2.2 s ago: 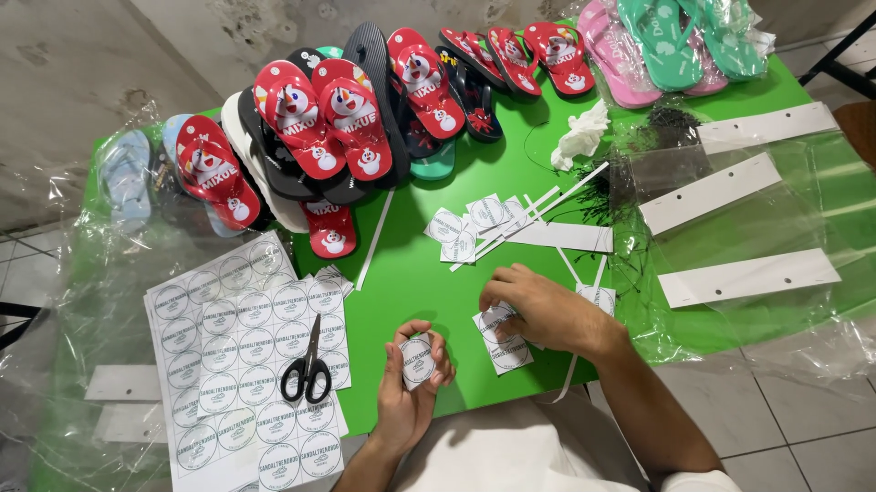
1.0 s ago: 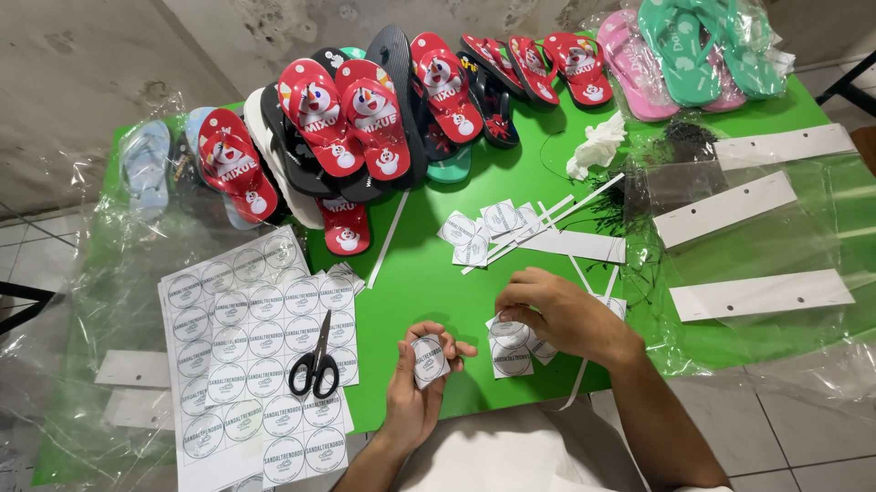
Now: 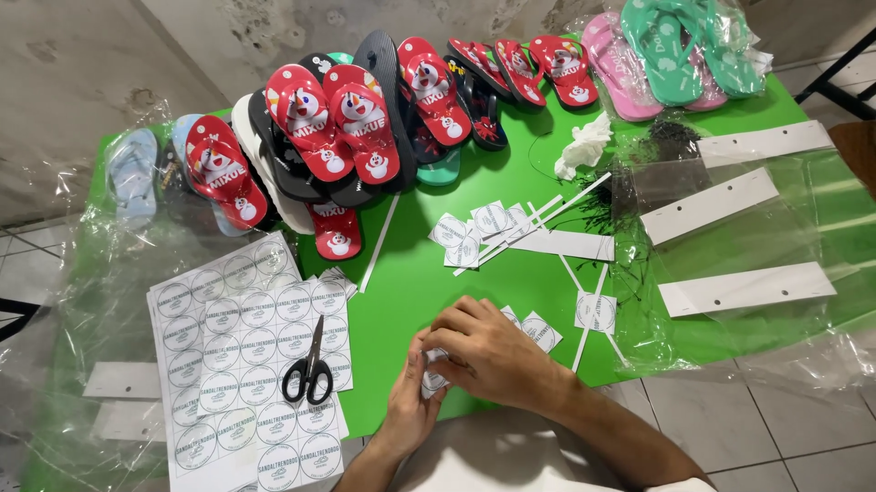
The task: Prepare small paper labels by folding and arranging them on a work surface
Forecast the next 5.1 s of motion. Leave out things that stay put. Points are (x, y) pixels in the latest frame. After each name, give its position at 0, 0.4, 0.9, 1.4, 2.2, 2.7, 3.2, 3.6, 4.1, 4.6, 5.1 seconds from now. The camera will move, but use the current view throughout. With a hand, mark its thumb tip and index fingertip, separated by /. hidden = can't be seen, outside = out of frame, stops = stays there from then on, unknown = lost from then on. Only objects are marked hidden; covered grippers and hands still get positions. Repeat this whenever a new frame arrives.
small square paper label: (507, 360) (507, 360) (507, 360) (501, 355) (444, 384) hidden hidden hidden hidden hidden hidden
small square paper label: (508, 320) (508, 320) (500, 329) (501, 330) (436, 370) hidden hidden hidden hidden hidden hidden
small square paper label: (541, 332) (541, 332) (541, 332) (541, 332) (541, 332) (541, 332) (541, 332) (541, 332) (497, 359) (500, 366) (492, 341)
left hand: (417, 349)/(441, 325) (407, 348)/(438, 323) (406, 349)/(441, 343) (406, 348)/(444, 344) (413, 349)/(450, 339) (405, 350)/(448, 326) (406, 347)/(441, 325) (407, 352)/(440, 323) (404, 350)/(441, 331) stops
right hand: (433, 360)/(427, 349) (439, 390)/(416, 355) (510, 336)/(495, 318) (510, 347)/(498, 315) (447, 393)/(441, 393) (431, 379)/(424, 357) (441, 393)/(438, 378) (446, 388)/(438, 378) (499, 365)/(491, 330) (489, 363)/(468, 330) (494, 323)/(483, 317)

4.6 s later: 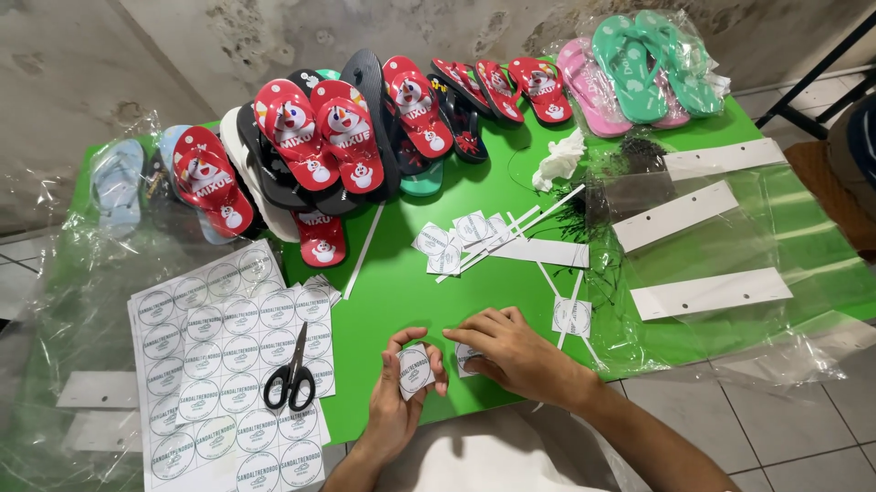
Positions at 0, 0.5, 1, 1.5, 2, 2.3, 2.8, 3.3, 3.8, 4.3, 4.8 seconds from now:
stack of small paper labels: (413, 370) (410, 366) (405, 366) (407, 362) (412, 364) (410, 365) (407, 366) (409, 370) (411, 371) (437, 379) (451, 370)
small square paper label: (469, 359) (460, 334) (443, 348) (404, 359) hidden hidden hidden hidden hidden hidden hidden
small square paper label: hidden hidden hidden (516, 354) (516, 354) (516, 354) (512, 357) (509, 359) (492, 360) (438, 378) hidden
left hand: (386, 352)/(425, 338) (381, 353)/(420, 336) (374, 355)/(412, 335) (372, 356)/(414, 333) (381, 351)/(423, 327) (380, 350)/(423, 326) (378, 351)/(418, 339) (380, 352)/(419, 356) (382, 353)/(422, 355) (424, 352)/(464, 357) (435, 362)/(471, 350)
right hand: (465, 365)/(445, 334) (470, 325)/(459, 320) (471, 349)/(460, 345) (437, 380)/(416, 359) (442, 373)/(415, 368) (441, 379)/(414, 366) (491, 358)/(468, 344) (506, 366)/(496, 345) (481, 374)/(479, 353) (447, 409)/(450, 396) (449, 385)/(455, 361)

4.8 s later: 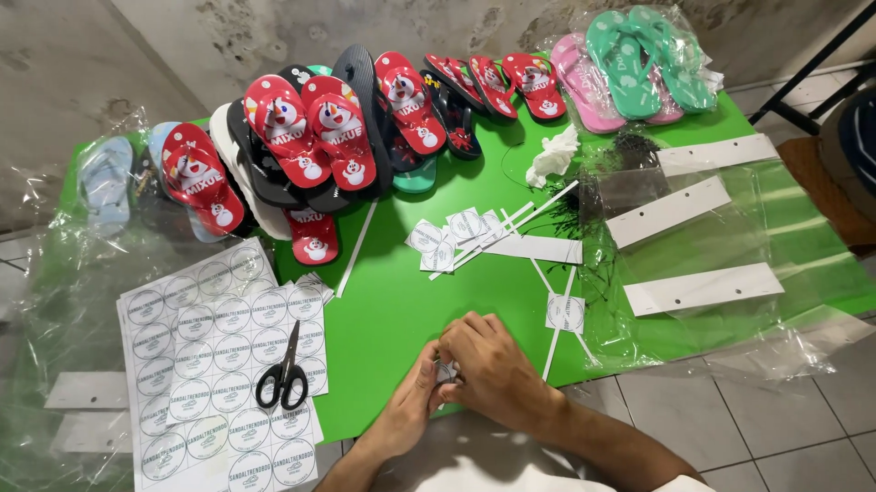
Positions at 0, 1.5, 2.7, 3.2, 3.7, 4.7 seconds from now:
stack of small paper labels: (445, 369) (412, 369) (412, 369) (413, 371) (419, 383) (409, 374)
small square paper label: (565, 313) (565, 313) (487, 336) (463, 352) (415, 381) hidden
left hand: (429, 360)/(464, 348) (392, 345)/(425, 339) (392, 347)/(428, 342) (392, 349)/(431, 346) (407, 354)/(444, 348) (392, 354)/(422, 338)
right hand: (442, 384)/(448, 359) (479, 389)/(500, 328) (478, 353)/(481, 319) (468, 363)/(466, 341) (428, 389)/(424, 389) (429, 375)/(433, 346)

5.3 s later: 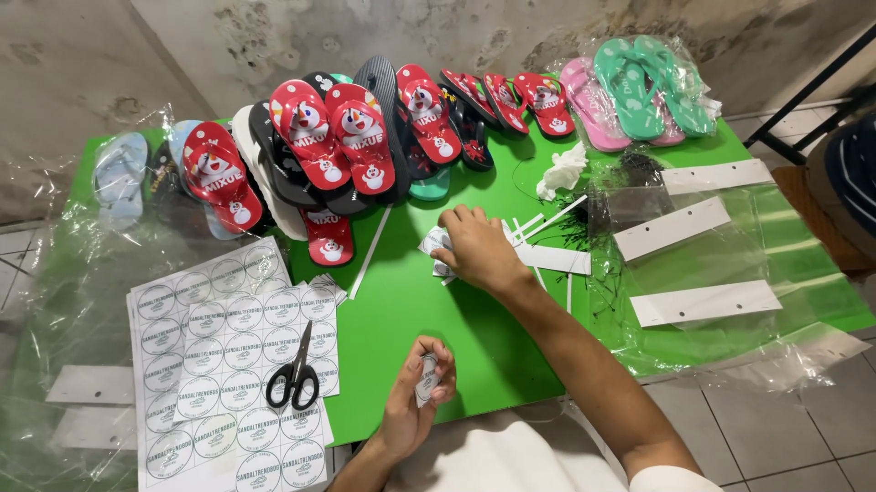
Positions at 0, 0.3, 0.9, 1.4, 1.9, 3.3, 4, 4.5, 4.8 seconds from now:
small square paper label: (443, 264) (442, 248) (455, 283) (432, 377) hidden hidden hidden hidden hidden
small square paper label: (435, 243) (435, 243) (435, 243) (435, 243) (435, 243) (456, 364) (431, 376) hidden hidden
left hand: (420, 359)/(443, 362) (436, 366)/(438, 355) (415, 350)/(446, 358) (409, 355)/(452, 347) (400, 350)/(440, 334) (399, 349)/(443, 331) (399, 343)/(436, 338) (405, 345)/(427, 357) (409, 345)/(429, 358)
right hand: (432, 255)/(443, 229) (430, 253)/(438, 219) (463, 272)/(457, 263) (439, 367)/(447, 373) (429, 402)/(425, 384) (447, 355)/(443, 348) (433, 414)/(435, 382) (459, 245)/(465, 235) (457, 254)/(457, 230)

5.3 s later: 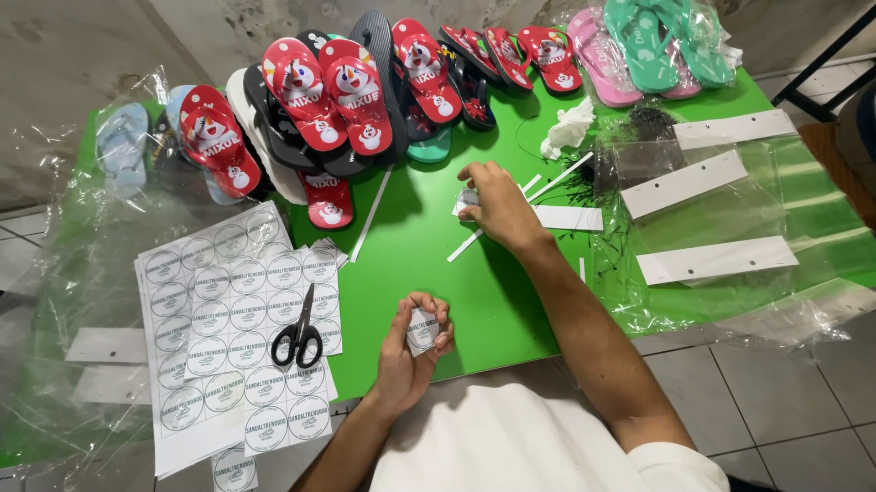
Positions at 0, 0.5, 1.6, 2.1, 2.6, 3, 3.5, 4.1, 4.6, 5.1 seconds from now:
small square paper label: (467, 202) (459, 244) (430, 326) hidden hidden hidden hidden hidden hidden hidden
small square paper label: (500, 199) (500, 199) (500, 199) (500, 199) (500, 199) (495, 197) (472, 152) (438, 329) hidden hidden
left hand: (408, 302)/(429, 314) (405, 301)/(440, 292) (397, 300)/(437, 293) (396, 299)/(425, 288) (393, 296)/(431, 288) (394, 295)/(433, 291) (398, 299)/(439, 292) (409, 304)/(455, 297) (400, 300)/(436, 290) (395, 299)/(435, 285)
right hand: (459, 219)/(461, 181) (457, 238)/(451, 213) (437, 354)/(423, 323) (421, 344)/(428, 313) (495, 195)/(503, 173) (497, 188)/(497, 181) (482, 143)/(489, 137) (416, 324)/(422, 297) (431, 359)/(435, 325) (435, 354)/(435, 341)

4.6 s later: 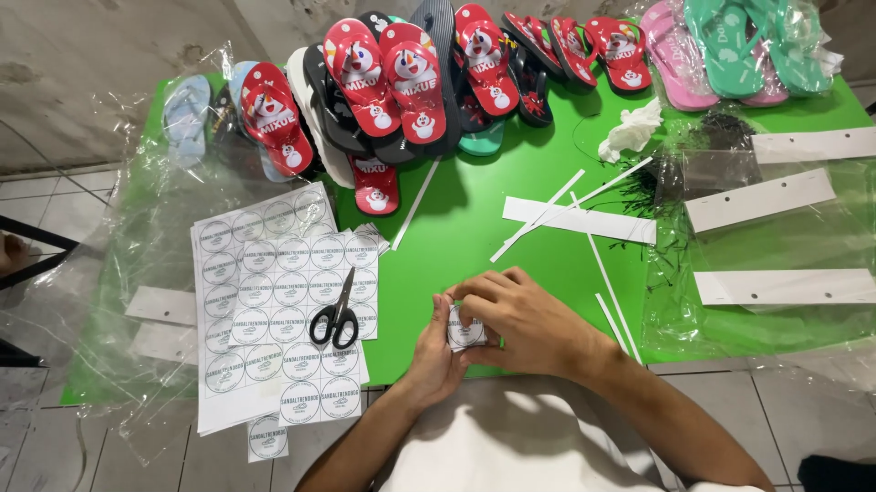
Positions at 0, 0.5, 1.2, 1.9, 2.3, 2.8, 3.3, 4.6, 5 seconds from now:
stack of small paper labels: (465, 328) (462, 332) (464, 328) (462, 324) (445, 304) (408, 289) hidden (406, 281) (406, 281)
wide white paper strip: (579, 220) (579, 220) (579, 220) (579, 220) (579, 220) (579, 220) (587, 214) (590, 281) (605, 259)
long thin white paper strip: (572, 206) (572, 206) (572, 206) (572, 206) (572, 206) (572, 206) (572, 206) (546, 239) (563, 236)
thin white paper strip: (550, 204) (550, 204) (550, 204) (550, 204) (550, 204) (550, 204) (550, 204) (540, 258) (554, 259)
thin white paper strip: (600, 262) (600, 262) (600, 262) (600, 262) (600, 262) (600, 262) (592, 188) (569, 228) (588, 216)
left hand: (438, 296)/(475, 289) (433, 294)/(474, 284) (433, 296)/(473, 284) (480, 331)/(461, 300) (443, 309)/(440, 307) (406, 289)/(391, 268) (434, 292)/(431, 255) (566, 309)/(543, 275) (593, 392)/(615, 377)
right hand: (465, 359)/(473, 326) (469, 354)/(470, 342) (469, 352)/(470, 333) (467, 299)/(462, 298) (462, 294)/(460, 290) (548, 290)/(541, 252) (540, 273)/(548, 222) (570, 304)/(567, 288) (551, 297)/(547, 249)

